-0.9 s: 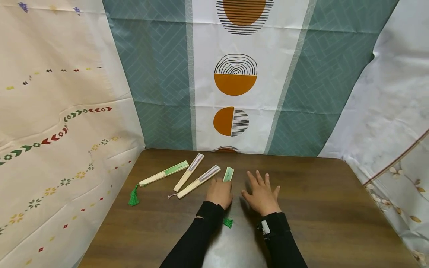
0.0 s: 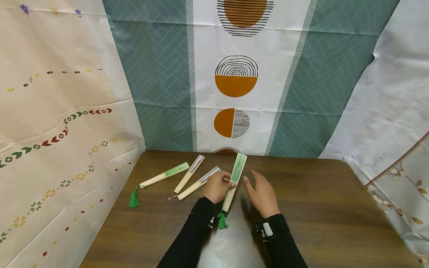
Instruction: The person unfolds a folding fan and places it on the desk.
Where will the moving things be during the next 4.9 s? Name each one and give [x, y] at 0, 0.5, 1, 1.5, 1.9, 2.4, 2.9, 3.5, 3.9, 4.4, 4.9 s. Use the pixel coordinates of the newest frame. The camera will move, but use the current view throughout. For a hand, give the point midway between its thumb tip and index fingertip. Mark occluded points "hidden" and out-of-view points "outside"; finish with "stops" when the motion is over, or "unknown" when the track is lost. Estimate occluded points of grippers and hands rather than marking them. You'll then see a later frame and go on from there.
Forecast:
green folding fan with tassel: [234, 182] [236, 184] [239, 185] [239, 183] [240, 180] [241, 176] [241, 174] [241, 171] [241, 167] [239, 164] [238, 158]
left hand: [232, 181] [235, 184] [235, 187] [234, 186] [233, 184] [231, 181] [229, 179] [227, 176] [223, 175] [222, 172] [217, 170]
right hand: [246, 174] [238, 179] [239, 183] [241, 184] [243, 182] [246, 179] [249, 178] [251, 177] [254, 175] [254, 175] [257, 174]

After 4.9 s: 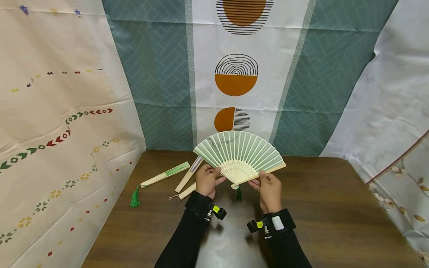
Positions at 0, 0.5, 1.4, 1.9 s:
green folding fan with tassel: [238, 157] [239, 154] [238, 148] [239, 147]

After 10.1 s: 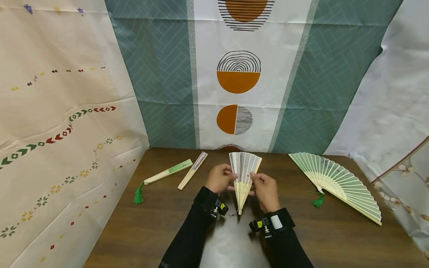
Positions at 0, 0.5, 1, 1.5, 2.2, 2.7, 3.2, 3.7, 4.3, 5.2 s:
white floral folding fan with charm: [243, 181] [245, 179] [246, 175] [247, 173] [248, 169] [247, 165] [248, 162] [248, 162] [249, 159] [250, 153]
left hand: [235, 176] [234, 173] [230, 172] [228, 172] [228, 168] [225, 166] [224, 165] [224, 165] [222, 164] [220, 161]
right hand: [248, 176] [253, 175] [258, 175] [261, 174] [265, 173] [266, 172] [267, 172] [268, 172] [271, 172] [276, 172]

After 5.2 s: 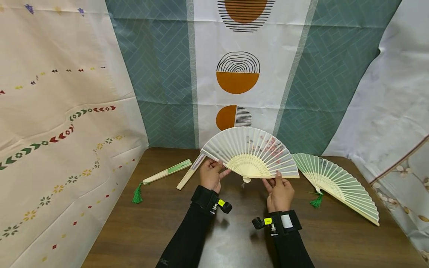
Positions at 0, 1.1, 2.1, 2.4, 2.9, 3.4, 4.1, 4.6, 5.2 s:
white floral folding fan with charm: [249, 153] [251, 148] [286, 188] [289, 199] [295, 198] stops
left hand: [220, 161] [220, 160] [253, 183] [255, 190] [262, 189] [264, 186] [264, 185] [263, 186] [239, 171]
right hand: [275, 172] [280, 173] [312, 219] [314, 230] [321, 235] [323, 231] [324, 229] [331, 234] [309, 221]

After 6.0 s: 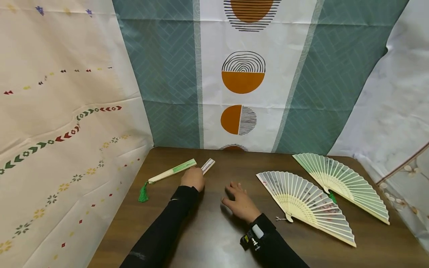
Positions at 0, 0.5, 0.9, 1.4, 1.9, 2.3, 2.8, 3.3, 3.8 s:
white floral folding fan: [200, 173] [203, 179] [220, 174] [237, 179] [239, 181] [240, 180] [241, 178] [242, 176] [243, 173]
left hand: [200, 180] [203, 181] [219, 171] [235, 174] [237, 178] [236, 177] [235, 176] [234, 174] [232, 172]
right hand: [222, 191] [223, 191] [235, 178] [237, 175] [237, 181] [240, 181] [242, 179] [246, 178] [249, 177]

